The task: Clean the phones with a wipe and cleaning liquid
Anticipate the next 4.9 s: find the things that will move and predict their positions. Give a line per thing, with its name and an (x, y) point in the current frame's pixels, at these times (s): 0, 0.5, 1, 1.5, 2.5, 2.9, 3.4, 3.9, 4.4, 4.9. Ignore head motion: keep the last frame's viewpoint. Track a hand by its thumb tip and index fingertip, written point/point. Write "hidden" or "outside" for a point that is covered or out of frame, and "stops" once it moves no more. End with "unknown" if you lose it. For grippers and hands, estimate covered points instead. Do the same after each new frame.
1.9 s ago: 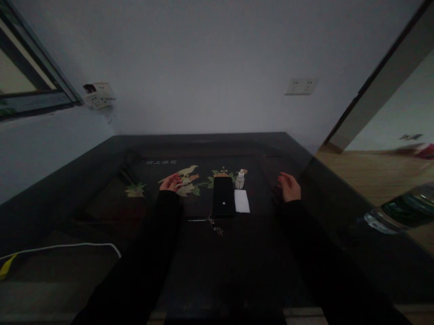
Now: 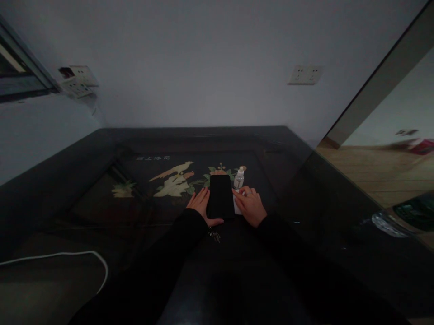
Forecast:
black smartphone: (220, 197) (221, 197) (222, 197) (221, 196) (222, 196) (222, 195) (219, 197) (210, 199) (236, 201) (236, 204)
right hand: (236, 199)/(231, 190) (235, 200)/(231, 190) (236, 200)/(232, 190) (236, 200)/(232, 190) (236, 199)/(231, 190) (238, 199)/(233, 191) (225, 219)/(228, 194) (231, 208)/(230, 199) (252, 194)/(252, 196) (252, 199)/(253, 196)

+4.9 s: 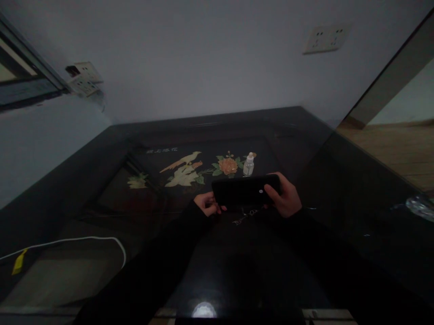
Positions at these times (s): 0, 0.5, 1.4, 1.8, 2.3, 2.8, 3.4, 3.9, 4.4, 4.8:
black smartphone: (246, 191) (244, 193) (249, 192) (249, 193) (248, 197) (246, 198) (245, 198) (247, 198) (249, 199) (250, 200)
left hand: (220, 209)/(223, 202) (215, 210)/(219, 208) (222, 211)/(219, 210) (222, 209)/(223, 210) (215, 199)/(220, 197) (214, 200)/(216, 199) (210, 194)/(213, 197) (213, 194)/(217, 194) (216, 198)/(221, 196) (217, 198)/(222, 197)
right hand: (263, 186)/(265, 182) (263, 184)/(260, 183) (270, 177)/(270, 183) (267, 176)/(267, 185) (264, 182)/(265, 189) (262, 184)/(264, 192) (262, 184)/(262, 189) (264, 185)/(265, 190) stops

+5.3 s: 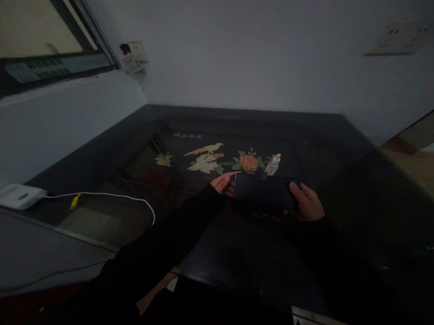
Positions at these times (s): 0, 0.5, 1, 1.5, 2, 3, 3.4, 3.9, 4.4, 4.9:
black smartphone: (267, 191) (271, 189) (259, 196) (258, 195) (256, 193) (257, 192) (257, 192) (256, 193) (254, 191) (251, 189)
left hand: (231, 177)/(240, 174) (233, 182)/(239, 168) (238, 204)/(238, 176) (239, 206)/(238, 178) (236, 199)/(236, 175) (233, 198)/(237, 173) (233, 196)/(236, 174) (233, 194)/(236, 173) (231, 194)/(236, 170) (233, 198)/(232, 159)
right hand: (288, 182)/(287, 188) (293, 182)/(289, 187) (283, 187)/(274, 185) (281, 188)/(275, 188) (279, 188)/(274, 188) (280, 187)/(274, 186) (279, 187)/(275, 188) (285, 195)/(275, 189) (283, 187)/(274, 179) (279, 189)/(271, 184)

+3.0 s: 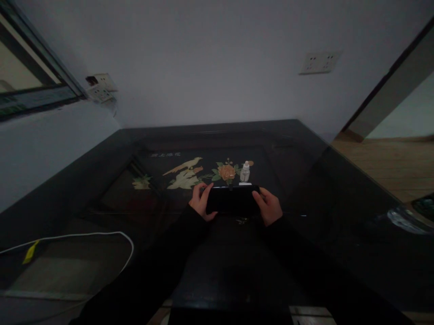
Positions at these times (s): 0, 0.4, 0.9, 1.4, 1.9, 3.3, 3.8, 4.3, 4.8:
black smartphone: (234, 200) (233, 200) (233, 201) (231, 199) (227, 198) (198, 190) (201, 189) stops
black phone case: (234, 200) (233, 200) (233, 202) (233, 201) (231, 204) (229, 191) stops
left hand: (214, 210)/(213, 185) (213, 208)/(213, 186) (213, 206)/(212, 185) (212, 206)/(212, 182) (211, 210)/(204, 173) (197, 181)/(190, 171) (200, 181)/(193, 172) stops
right hand: (252, 191)/(249, 191) (251, 191)/(249, 193) (256, 198)/(249, 193) (254, 190)/(247, 184) (251, 193)/(245, 190) (233, 206)/(233, 198) (229, 212)/(231, 207) (231, 211)/(227, 198) (233, 204)/(232, 198)

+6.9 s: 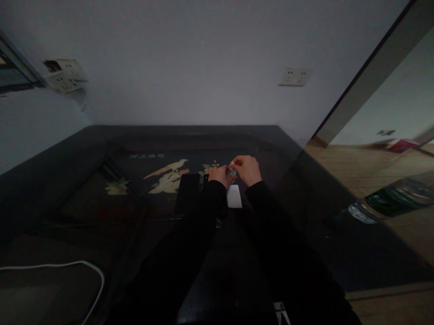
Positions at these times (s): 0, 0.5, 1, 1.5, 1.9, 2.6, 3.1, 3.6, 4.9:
white dropper cap: (233, 165) (243, 183) (239, 183) (239, 158) (232, 167) stops
right hand: (232, 163)/(232, 164) (246, 177)/(247, 177) (243, 180)/(242, 181) (241, 155)/(241, 155) (232, 167)/(231, 167) (239, 186)/(243, 191) (231, 195)/(239, 190) (234, 191)/(232, 184) (231, 196)/(228, 189)

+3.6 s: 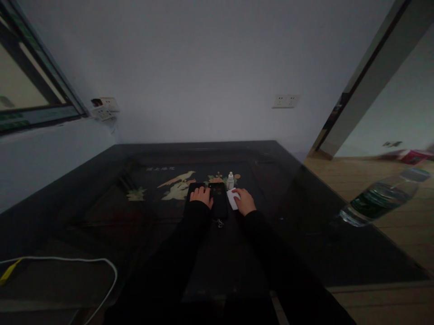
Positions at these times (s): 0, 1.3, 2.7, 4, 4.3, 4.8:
white folded wipe: (233, 200) (232, 196) (214, 217) (212, 210) (211, 216) (208, 202)
right hand: (234, 198)/(233, 191) (230, 199)/(228, 193) (217, 220)/(205, 212) (212, 216)/(203, 204) (211, 223)/(201, 211) (206, 206)/(200, 193)

